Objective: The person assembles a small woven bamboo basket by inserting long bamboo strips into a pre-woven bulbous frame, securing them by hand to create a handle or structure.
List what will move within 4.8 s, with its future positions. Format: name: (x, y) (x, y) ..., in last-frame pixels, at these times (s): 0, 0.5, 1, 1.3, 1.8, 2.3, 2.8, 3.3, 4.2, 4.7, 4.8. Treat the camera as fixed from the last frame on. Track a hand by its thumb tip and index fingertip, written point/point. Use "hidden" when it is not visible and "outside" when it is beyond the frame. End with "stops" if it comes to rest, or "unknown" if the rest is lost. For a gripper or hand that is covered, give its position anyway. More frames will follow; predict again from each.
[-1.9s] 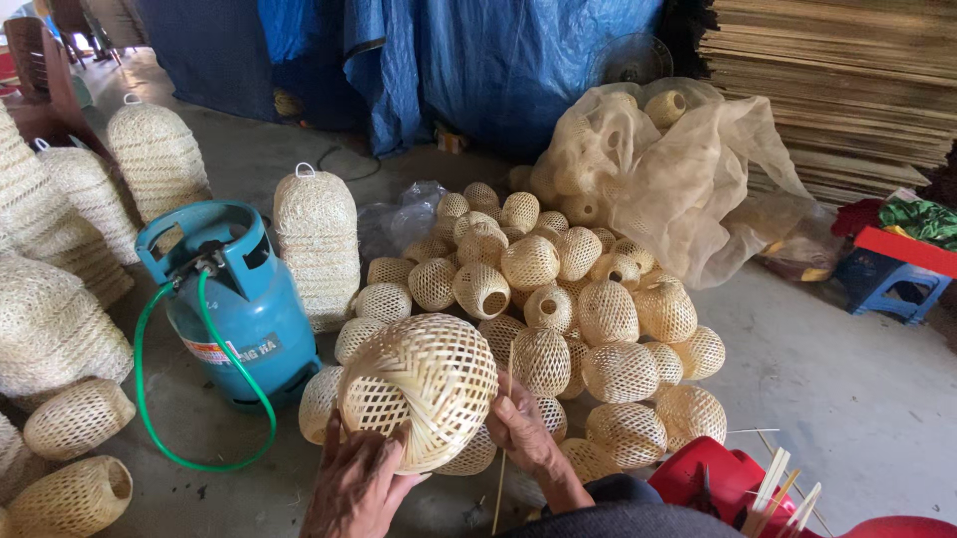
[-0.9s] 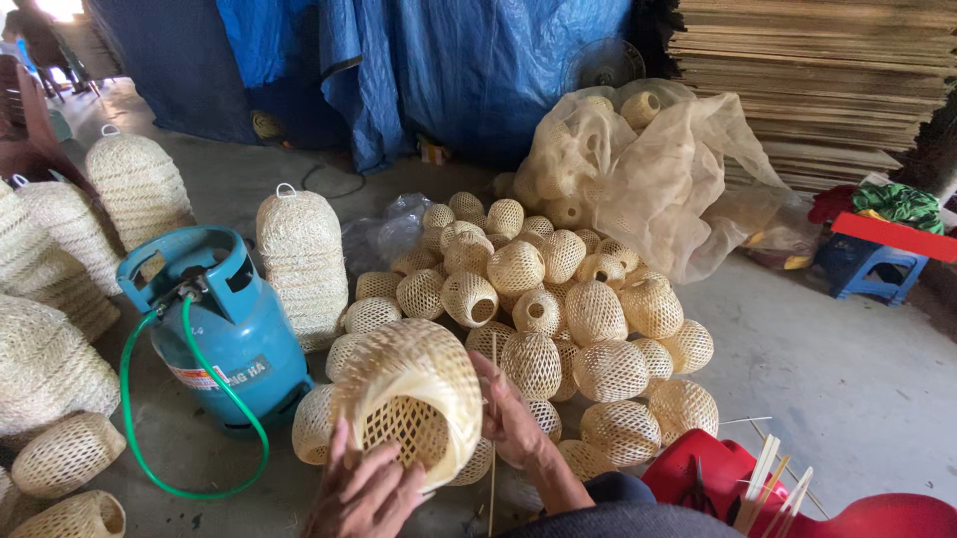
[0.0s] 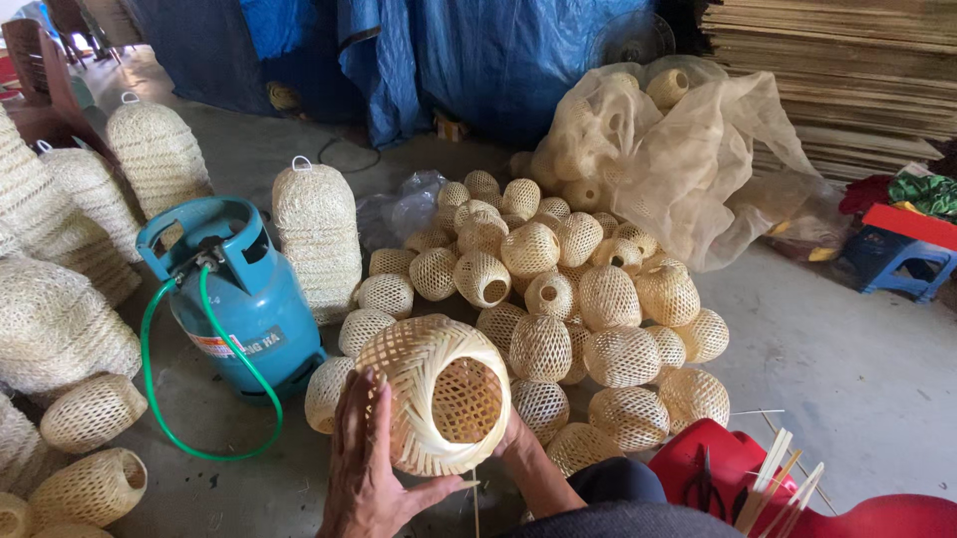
woven bamboo basket: (434, 395) (433, 407) (438, 405) (443, 413) (429, 410) (414, 390) (412, 388) (424, 389) (430, 408) stops
thin bamboo strip: (476, 502) (493, 494) (503, 486) (518, 424) (527, 418) (502, 441) (507, 443) (512, 460) (450, 464) stops
left hand: (456, 481)/(377, 381) (437, 478)/(355, 378) (396, 434)/(375, 372) (410, 470)/(427, 423) (429, 485)/(414, 462) (415, 446)/(402, 429) (389, 454)/(382, 417) (404, 472)/(394, 424) (414, 466)/(395, 409) stops
right hand: (473, 372)/(438, 371) (507, 389)/(463, 390) (511, 375)/(467, 381) (517, 361)/(473, 372) (538, 341)/(510, 335) (503, 417)/(490, 396) (504, 399)/(488, 381) (508, 418)/(493, 419) (470, 473)/(473, 483) stops

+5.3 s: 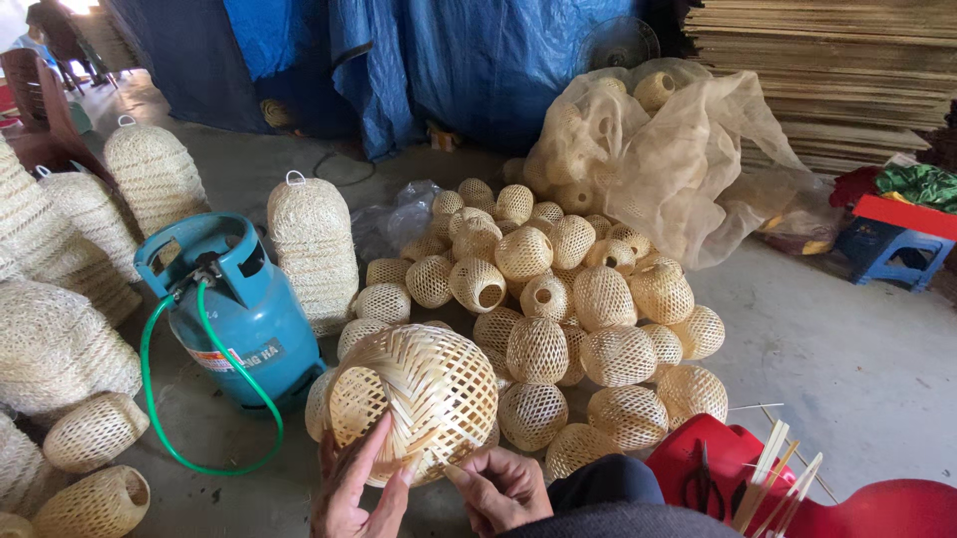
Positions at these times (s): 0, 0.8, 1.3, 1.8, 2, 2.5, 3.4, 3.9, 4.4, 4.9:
thin bamboo strip: (438, 462) (436, 464) (428, 465) (431, 460) (435, 470) (428, 466) (421, 462) stops
right hand: (458, 472)/(460, 484) (454, 473)/(446, 483) (451, 475)/(445, 487) (445, 471)/(440, 482) (451, 480)/(445, 484) (451, 480)/(448, 487) (446, 473)/(438, 481) (441, 472)/(432, 480) stops

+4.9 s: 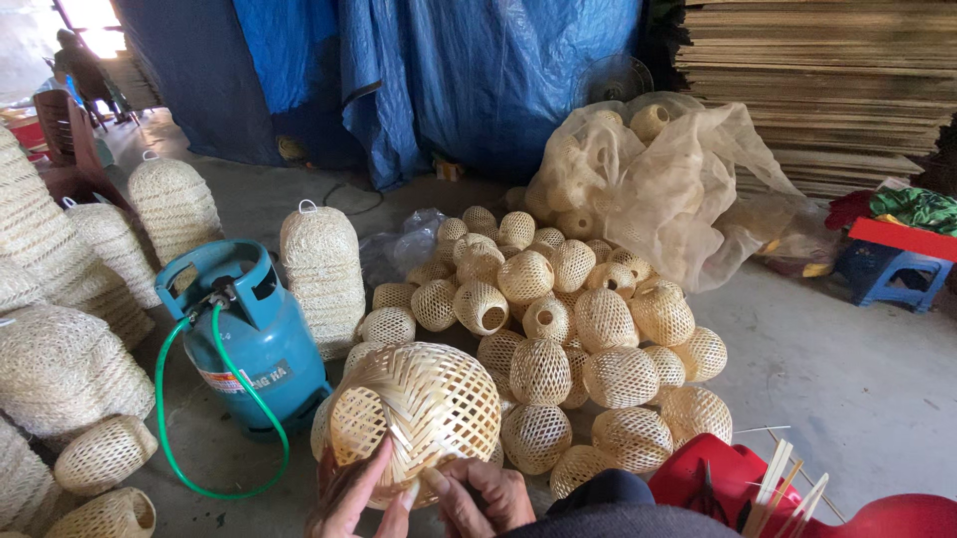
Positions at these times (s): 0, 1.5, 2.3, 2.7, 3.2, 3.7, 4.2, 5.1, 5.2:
woven bamboo basket: (414, 423) (357, 409) (364, 414) (409, 435) (406, 437) (403, 439) (385, 443) stops
thin bamboo strip: (422, 471) (416, 468) (425, 467) (428, 484) (475, 508) (485, 494) (471, 424) (472, 399) (472, 405)
left hand: (399, 490)/(381, 441) (414, 468)/(407, 469) (405, 482)/(403, 486) (410, 496)/(399, 478) (412, 504)/(320, 459) (333, 465)/(327, 436) unknown
right hand: (440, 486)/(437, 492) (438, 479)/(448, 464) (435, 480)/(444, 469) (488, 460)/(490, 380) (493, 438)/(456, 380) (485, 415)/(448, 383) (476, 446)/(490, 424) (495, 425)/(479, 404) (499, 438)/(482, 417)

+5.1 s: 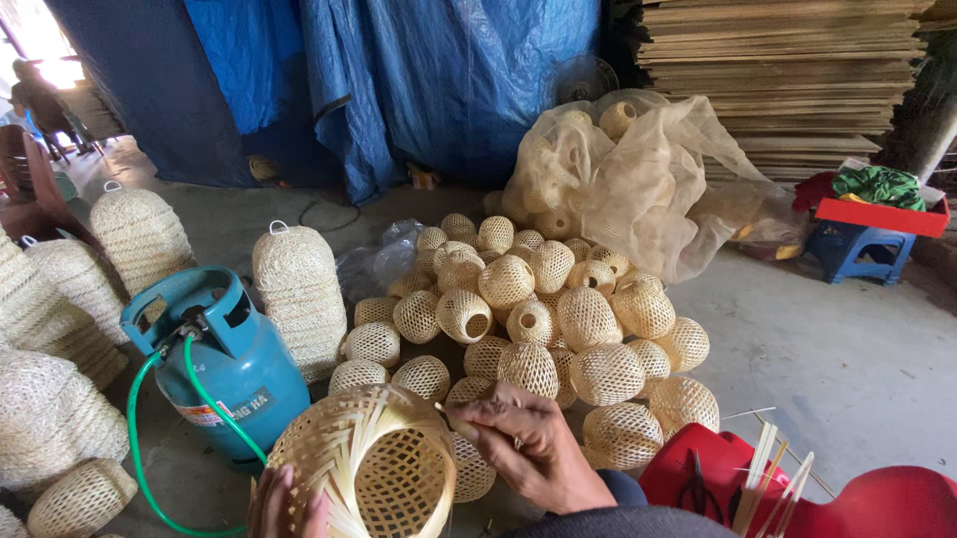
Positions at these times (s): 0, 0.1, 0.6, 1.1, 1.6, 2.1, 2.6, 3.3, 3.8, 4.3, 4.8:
thin bamboo strip: (444, 412) (445, 418) (435, 434) hidden hidden hidden hidden hidden hidden hidden (458, 522)
right hand: (470, 437)/(452, 417) (474, 450)/(455, 430) (466, 471)/(445, 444) (469, 468)/(450, 441) (460, 459)/(434, 424) (449, 450)/(421, 403) (443, 441)/(427, 404) (439, 455)/(431, 432) (451, 450)/(432, 399) (449, 451)/(425, 392) (472, 459)/(436, 398)

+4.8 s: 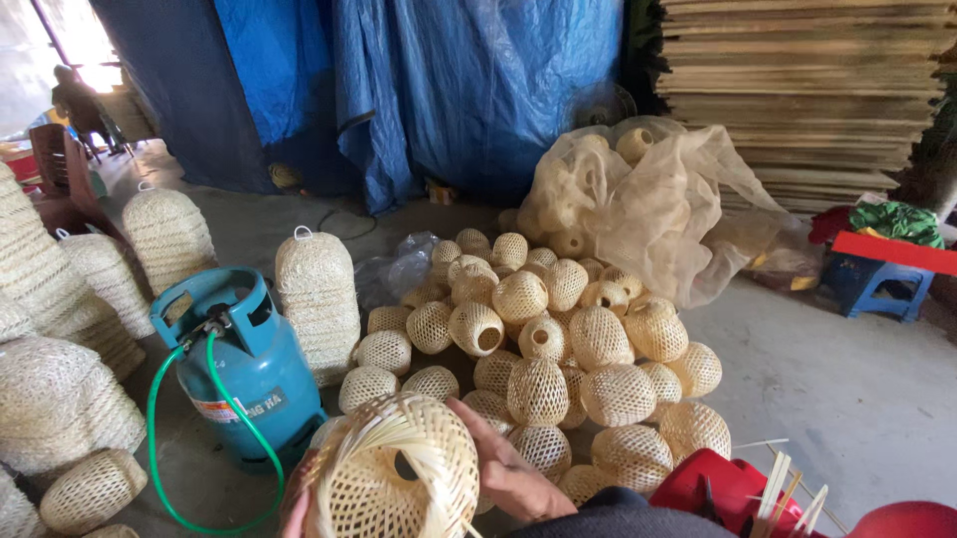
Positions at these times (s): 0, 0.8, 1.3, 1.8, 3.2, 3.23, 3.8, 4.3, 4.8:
woven bamboo basket: (389, 472) (402, 448) (372, 448) (406, 469) (386, 465) (387, 465) (390, 453) (393, 456) (396, 461)
thin bamboo strip: (473, 531) outside (442, 505) (436, 526) (411, 493) (411, 493) (443, 504) (416, 491) (408, 492)
left hand: (373, 501)/(347, 454) (418, 525)/(388, 479) (398, 506)/(369, 471) (406, 511)/(375, 460) (389, 491)/(389, 463) (389, 492)/(389, 464) (401, 486)/(400, 464) (398, 482)/(398, 464) (396, 493)/(391, 466)
right hand: (491, 467)/(454, 408) (474, 477)/(482, 395) (458, 516)/(472, 496) (454, 527)/(464, 527) outside/(423, 487) outside/(423, 486) (426, 512)/(427, 486) (425, 519)/(417, 490) (427, 514)/(414, 493)

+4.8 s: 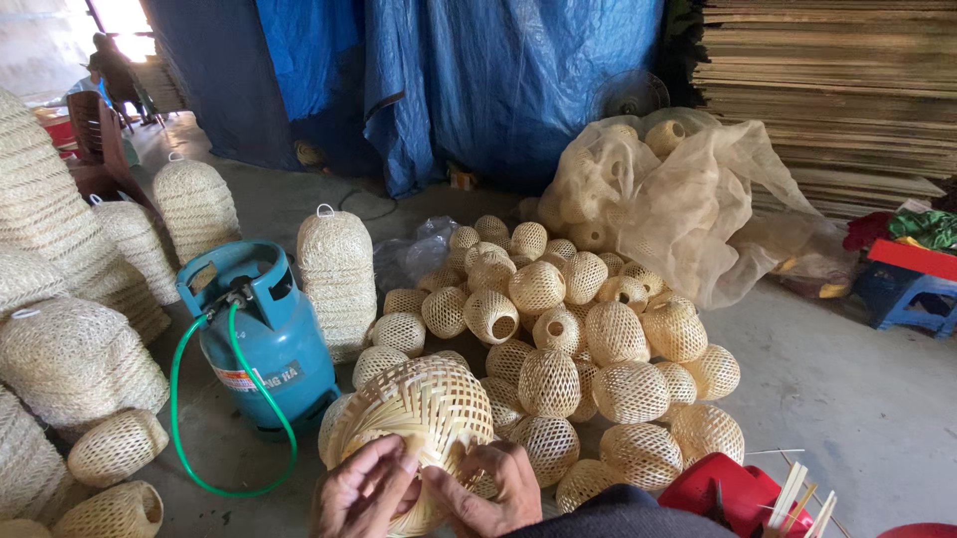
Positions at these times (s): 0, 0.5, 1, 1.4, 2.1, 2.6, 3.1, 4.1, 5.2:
woven bamboo basket: (411, 439) (405, 435) (409, 433) (409, 428) (407, 422) (411, 426) (409, 432) (413, 432) (434, 445)
thin bamboo strip: (423, 471) (435, 467) (442, 470) (440, 470) (453, 480) (456, 484) (445, 491) (436, 474) (461, 528)
left hand: (409, 470)/(405, 443) (411, 486)/(407, 443) (414, 493)/(412, 443) (418, 491)/(409, 442) (419, 473)/(411, 441) (410, 461)/(404, 435) (401, 457)/(393, 436) (402, 460)/(399, 438) (410, 465)/(406, 440)
right hand: (441, 493)/(429, 472) (441, 489)/(439, 469) (440, 496)/(450, 468) (439, 495)/(449, 468) (434, 494)/(442, 476) (464, 491)/(476, 496) (456, 500)/(468, 501) (438, 484)/(446, 476) (493, 438)/(515, 362)

